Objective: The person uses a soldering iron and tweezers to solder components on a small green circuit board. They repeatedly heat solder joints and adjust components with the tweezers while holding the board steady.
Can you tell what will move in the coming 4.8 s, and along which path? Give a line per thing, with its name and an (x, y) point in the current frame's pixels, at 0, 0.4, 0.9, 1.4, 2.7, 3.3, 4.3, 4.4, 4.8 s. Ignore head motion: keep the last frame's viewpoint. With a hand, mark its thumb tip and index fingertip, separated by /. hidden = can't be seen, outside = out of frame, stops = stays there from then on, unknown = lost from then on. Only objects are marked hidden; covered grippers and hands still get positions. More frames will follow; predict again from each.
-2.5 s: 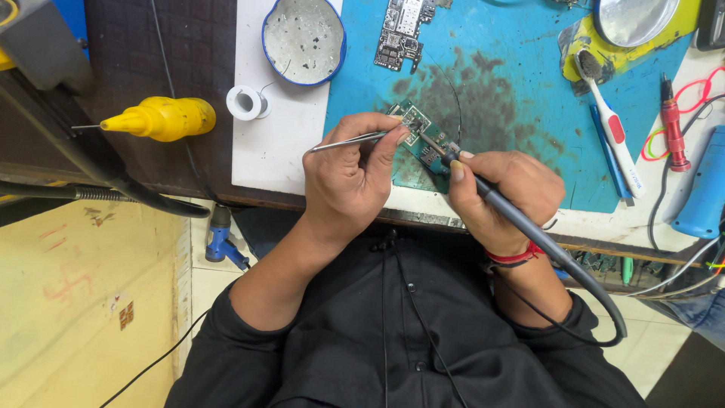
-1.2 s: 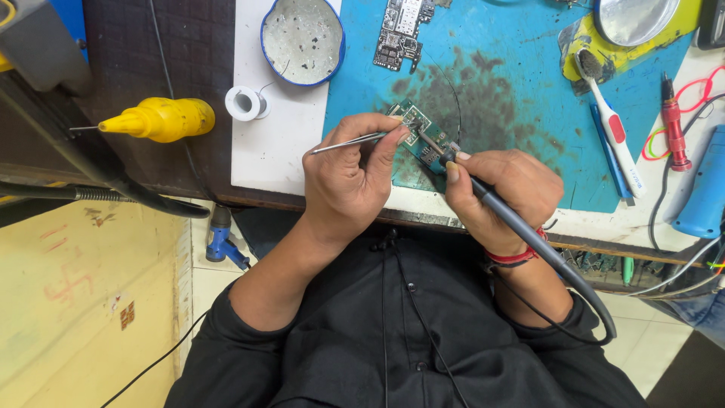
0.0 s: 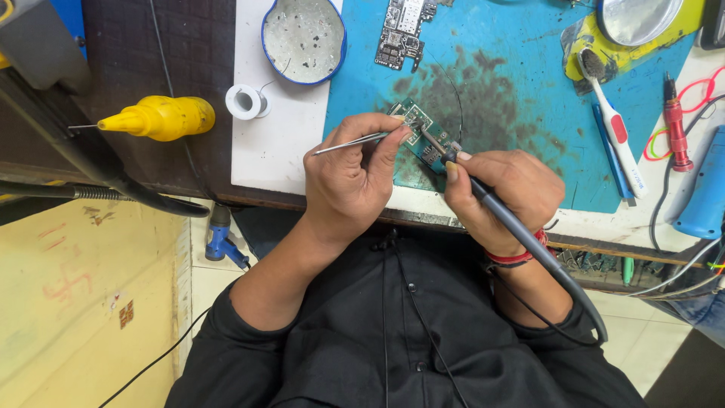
grey soldering iron: (502, 213) (503, 213) (511, 210) (544, 189) (450, 169) (620, 121) (488, 194) stops
metal tweezers: (359, 141) (359, 140) (357, 136) (340, 155) (333, 126) (346, 109) (356, 121) stops
small green circuit board: (426, 136) (426, 136) (426, 136) (426, 136) (420, 121) stops
left hand: (402, 131)/(393, 119) (402, 131)/(393, 119) (402, 128)/(390, 116) (375, 143)/(361, 133) (380, 125)/(373, 112) (386, 110)/(380, 94) (392, 120)/(388, 112) stops
right hand: (452, 165)/(466, 164) (452, 164)/(467, 163) (459, 161)/(473, 156) (500, 140)/(515, 133) (421, 156)/(443, 120) (593, 82)/(565, 75) (447, 152)/(454, 152) stops

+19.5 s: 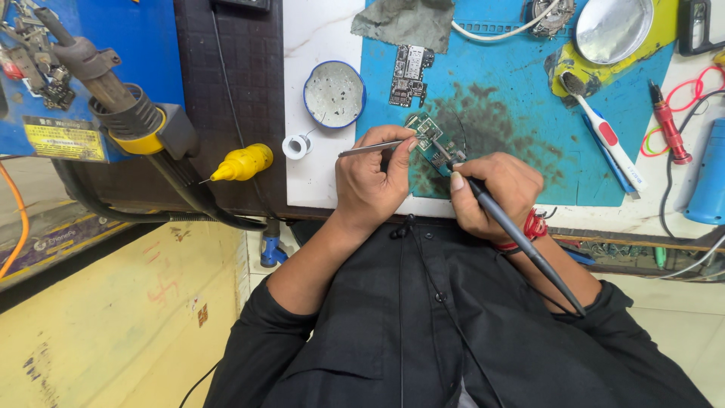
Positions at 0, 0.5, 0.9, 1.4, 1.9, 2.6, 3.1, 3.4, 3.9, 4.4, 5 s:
grey soldering iron: (492, 206) (492, 207) (491, 207) (492, 206) (491, 207) (491, 207) (498, 199) (509, 187) (521, 182) (516, 185) (512, 205)
metal tweezers: (378, 146) (378, 146) (378, 147) (378, 146) (378, 147) (378, 146) (336, 147) (437, 352) hidden hidden (395, 265)
left hand: (411, 139)/(408, 135) (412, 138)/(407, 134) (411, 139)/(407, 135) (411, 139)/(407, 135) (411, 139)/(407, 135) (411, 138)/(407, 134) (369, 139)/(380, 144) (471, 382)/(493, 400) outside outside (451, 277)/(486, 254)
right hand: (458, 171)/(464, 169) (458, 172)/(464, 168) (459, 171)/(463, 169) (458, 171)/(464, 167) (457, 171)/(463, 169) (459, 171)/(463, 169) (459, 160)/(464, 159) (470, 149)/(474, 144) (478, 143)/(484, 143) (475, 146)/(480, 148) (459, 159)/(466, 153)

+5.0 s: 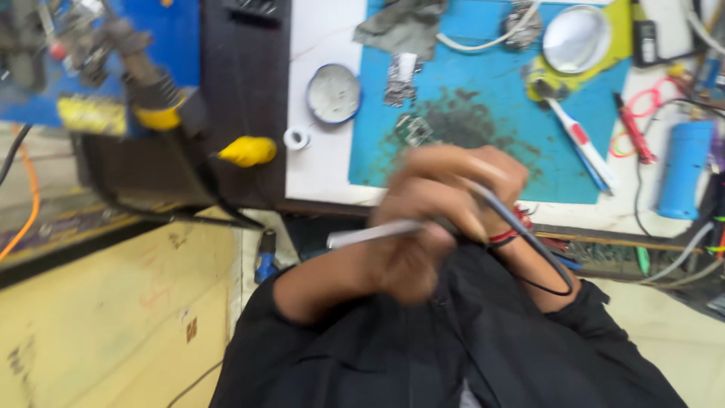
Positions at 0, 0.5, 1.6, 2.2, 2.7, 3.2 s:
grey soldering iron: (498, 207) (483, 199) (491, 196) (481, 201) stops
metal tweezers: (385, 231) (360, 205) (360, 165) (375, 175) stops
left hand: (435, 234)/(469, 224) (382, 188)/(380, 168) (386, 158)/(383, 144) (399, 161)/(399, 153) stops

